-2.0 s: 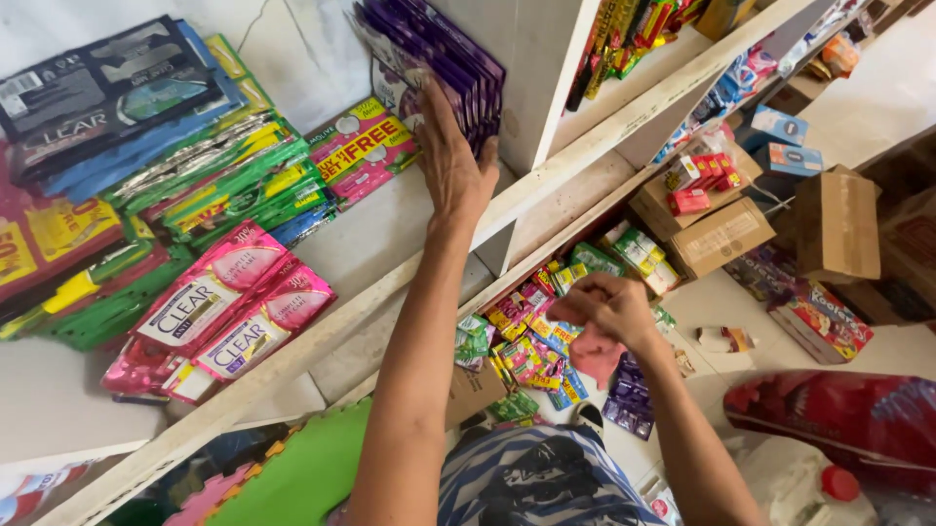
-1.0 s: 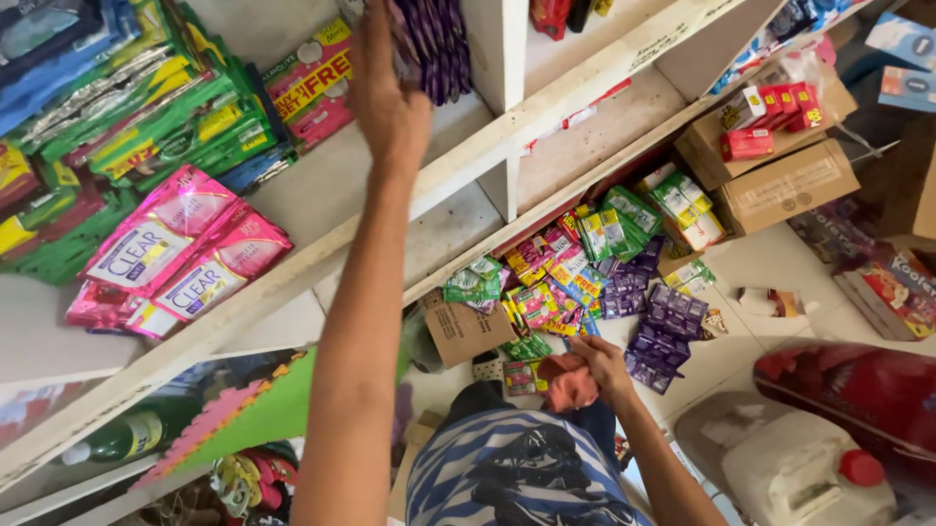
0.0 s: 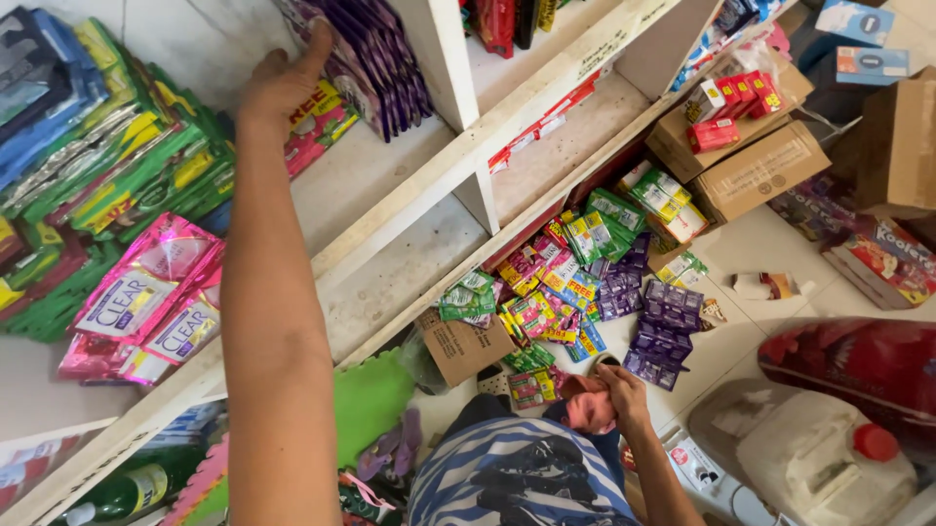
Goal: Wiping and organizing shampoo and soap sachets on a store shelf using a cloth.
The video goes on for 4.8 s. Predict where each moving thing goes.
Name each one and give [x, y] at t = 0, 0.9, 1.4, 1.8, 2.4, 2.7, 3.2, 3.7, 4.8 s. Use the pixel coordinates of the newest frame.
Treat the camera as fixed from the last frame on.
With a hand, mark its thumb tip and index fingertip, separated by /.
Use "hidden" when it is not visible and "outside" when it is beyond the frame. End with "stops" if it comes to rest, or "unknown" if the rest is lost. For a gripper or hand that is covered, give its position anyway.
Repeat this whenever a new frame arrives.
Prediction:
pink cloth: [588, 405] [571, 397] [562, 395] [556, 393] [576, 393] [569, 388] [572, 393] [560, 400] [566, 358]
stack of purple sachets: [369, 61] [375, 73] [378, 79] [385, 88] [377, 78] [374, 78] [362, 91] [372, 92] hidden
pink and yellow Palmolive sachet bundle: [531, 317] [531, 317] [531, 317] [531, 317] [531, 317] [531, 317] [531, 317] [531, 317] [549, 280]
left hand: [327, 28]/[278, 54] [332, 47]/[290, 76] [336, 41]/[310, 86] [339, 47]/[321, 75] [324, 63]/[322, 54] [318, 46]/[313, 38] [257, 63]/[267, 63] [337, 175]/[345, 169] [540, 295]/[529, 289]
right hand: [603, 367]/[597, 369] [582, 358]/[578, 361] [572, 357]/[568, 362] [565, 354]/[561, 357] [590, 359]/[584, 362] [583, 356]/[578, 359] [589, 362]/[583, 363] [581, 369]/[576, 368] [582, 347]/[579, 348]

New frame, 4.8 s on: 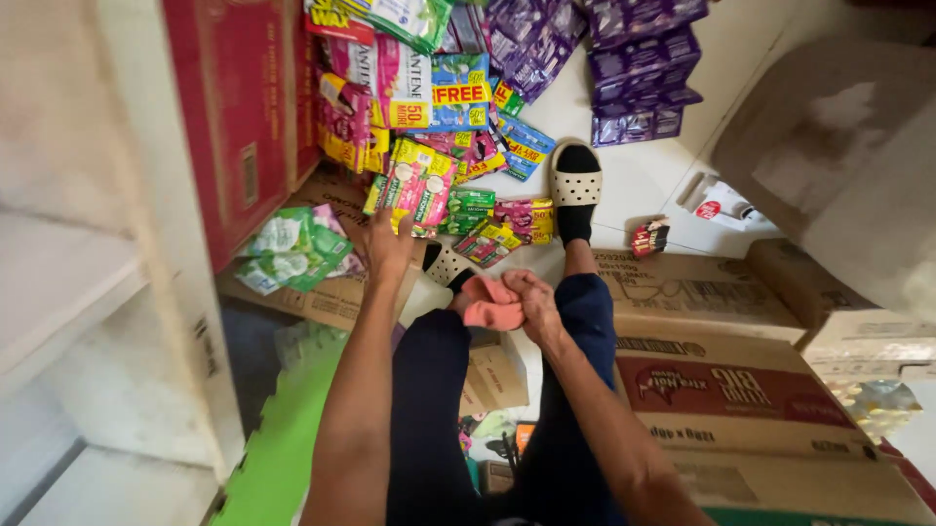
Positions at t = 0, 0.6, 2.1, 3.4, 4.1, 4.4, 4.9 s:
pink cloth: [490, 304] [463, 313] [486, 373] [166, 411] outside outside outside
pink and yellow Palmolive sachet bundle: [414, 184] [419, 192] [385, 323] [33, 392] [63, 500] outside outside
green and yellow Sunsilk sachet bundle: hidden hidden [438, 296] [100, 303] [126, 342] stops
magenta and yellow Sunsilk sachet bundle: hidden hidden [440, 272] [6, 332] outside stops
left hand: [411, 216]/[392, 208] [426, 204]/[370, 181] [377, 356]/[367, 306] outside/[4, 407] outside outside outside
right hand: [510, 276]/[506, 276] [473, 280]/[468, 284] [475, 331]/[452, 277] [63, 363]/[59, 308] outside outside unknown

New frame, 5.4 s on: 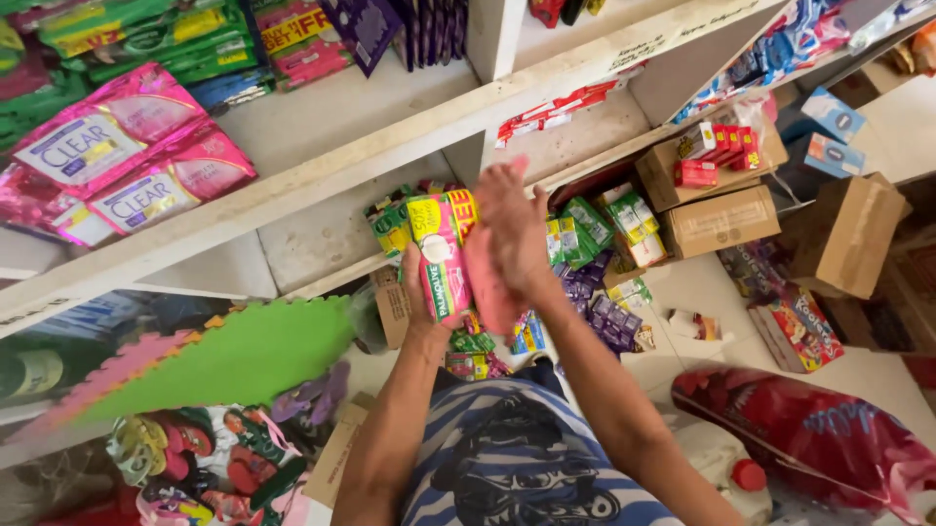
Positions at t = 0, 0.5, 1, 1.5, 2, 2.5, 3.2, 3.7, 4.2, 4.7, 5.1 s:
pink cloth: [491, 263] [450, 258] [445, 220] [372, 188] [450, 267] [545, 197] [366, 199] [435, 80] [416, 90] [404, 71] [417, 81]
stack of purple sachets: [402, 32] [402, 32] [402, 32] [402, 32] [402, 32] [402, 32] [402, 32] outside outside outside outside
pink and yellow Palmolive sachet bundle: [443, 254] [383, 262] [273, 210] [350, 196] [331, 218] [294, 223] [235, 227] [173, 210] [45, 82] [149, 36] [153, 106]
left hand: [397, 244]/[447, 208] [395, 236]/[446, 204] [299, 203]/[376, 156] [400, 183]/[413, 149] [381, 236]/[391, 205] [358, 237]/[357, 195] [321, 256]/[295, 214] [283, 260]/[255, 207] [309, 150]/[274, 111] [340, 108]/[301, 89] [300, 197]/[287, 167]
right hand: [522, 199]/[486, 177] [423, 252]/[425, 192] [442, 279]/[432, 243] [374, 287]/[377, 213] [472, 243]/[469, 205] [538, 170]/[541, 147] [345, 161]/[355, 145] [347, 67]/[338, 46] outside outside [390, 7]/outside

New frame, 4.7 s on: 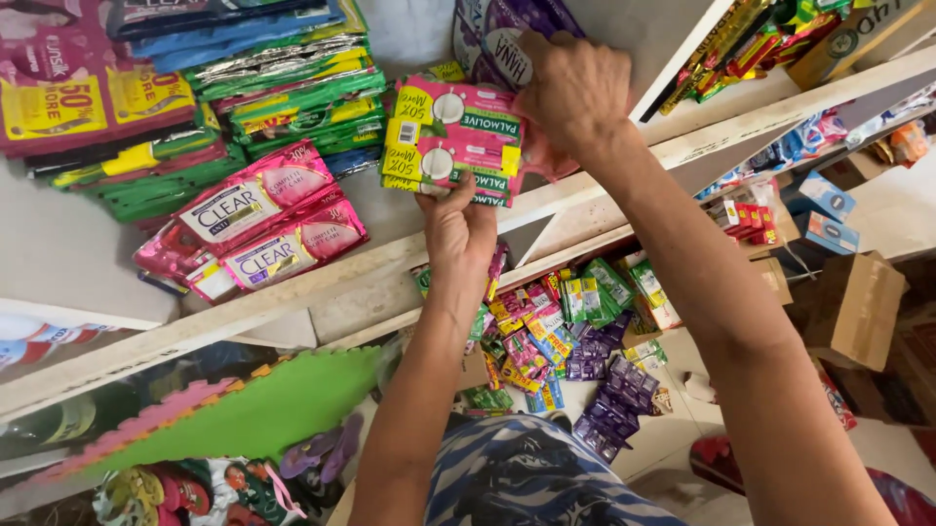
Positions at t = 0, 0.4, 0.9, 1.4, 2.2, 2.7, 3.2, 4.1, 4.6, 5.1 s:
pink cloth: [546, 153] [553, 162] [557, 161] [553, 162] [549, 157] [524, 209] [526, 195] [520, 185] [516, 184] [538, 198]
stack of purple sachets: [509, 41] [511, 53] [517, 28] [518, 57] [531, 66] [517, 79] [530, 116] [535, 111] [520, 121] [509, 102]
pink and yellow Palmolive sachet bundle: [453, 142] [452, 208] [469, 112] [440, 99] [441, 81] [438, 97] stops
green and yellow Sunsilk sachet bundle: [424, 279] [424, 279] [424, 279] [424, 279] [424, 279] [424, 279] [424, 279] [465, 301] [460, 285] [515, 310]
left hand: [469, 176]/[428, 155] [447, 263]/[432, 232] [478, 147]/[471, 139] [460, 114]/[466, 122] [447, 54]/[453, 43] [478, 5]/outside [474, 81]/[463, 87] [444, 284]/[431, 275] [451, 293]/[446, 276] [506, 336]/[496, 283]
right hand: [534, 80]/[527, 46] [543, 99]/[535, 74] [545, 87]/[538, 61] [552, 94]/[539, 74] [552, 98]/[551, 45] [513, 179]/[517, 160] [529, 148]/[518, 103] [529, 153]/[543, 93] [525, 148]/[540, 92] [562, 175]/[564, 152]

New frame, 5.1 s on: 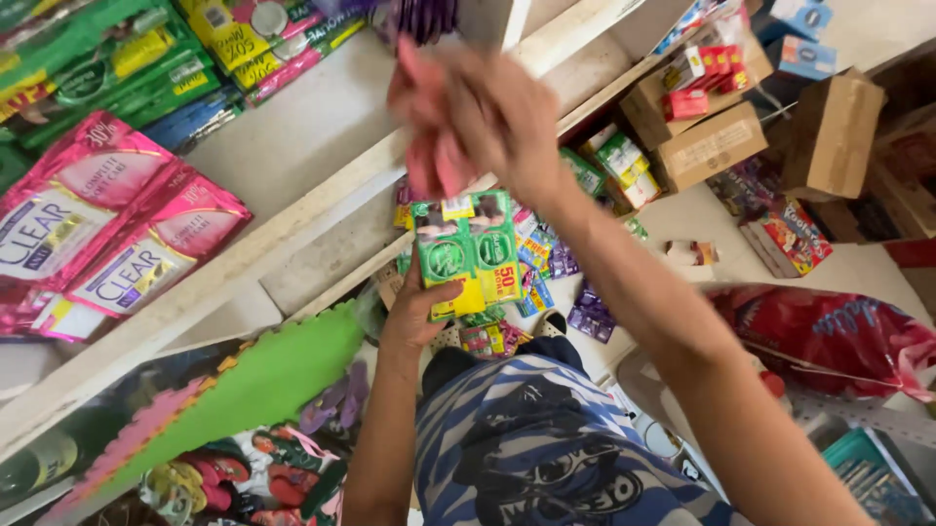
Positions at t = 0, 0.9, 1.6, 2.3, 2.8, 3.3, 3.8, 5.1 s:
pink cloth: [431, 131] [543, 174] [532, 175] [501, 235] [521, 255] [524, 180] [482, 224] [641, 316]
green and yellow Sunsilk sachet bundle: [468, 254] [475, 235] [465, 251] [465, 252] [459, 226] [471, 315] [483, 235] [348, 126]
left hand: [460, 288]/[441, 228] [469, 298]/[444, 210] [404, 253]/[454, 212] [440, 250]/[485, 197] [437, 243]/[494, 184] [465, 263]/[486, 216] [423, 232]/[472, 196] [429, 138]/[462, 147]
right hand: [456, 92]/[446, 60] [535, 180]/[523, 159] [567, 184]/[551, 159] [524, 197]/[530, 155] [519, 286]/[522, 246] [505, 258]/[521, 209] [467, 291]/[469, 241] [661, 322]/[654, 317]

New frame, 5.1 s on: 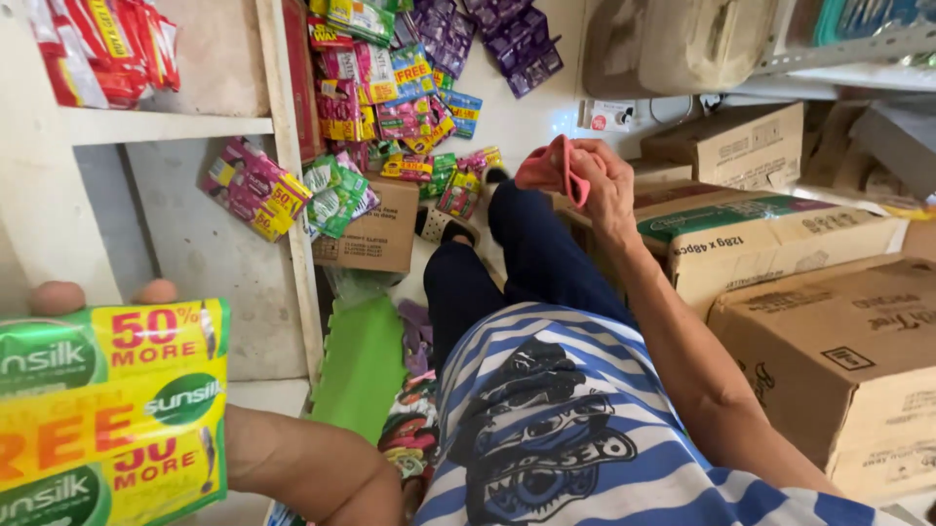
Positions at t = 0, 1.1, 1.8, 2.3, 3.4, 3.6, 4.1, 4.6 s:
pink cloth: [553, 168] [564, 169] [548, 178] [540, 179] outside outside outside outside
green and yellow Sunsilk sachet bundle: [102, 416] [103, 407] hidden hidden [295, 481] [216, 494] outside outside
left hand: [165, 320]/[211, 256] [37, 433]/[84, 359] unknown
right hand: [577, 154]/[567, 150] [583, 153]/[572, 153] [568, 158]/[558, 160] [557, 164]/[551, 160] outside outside outside outside

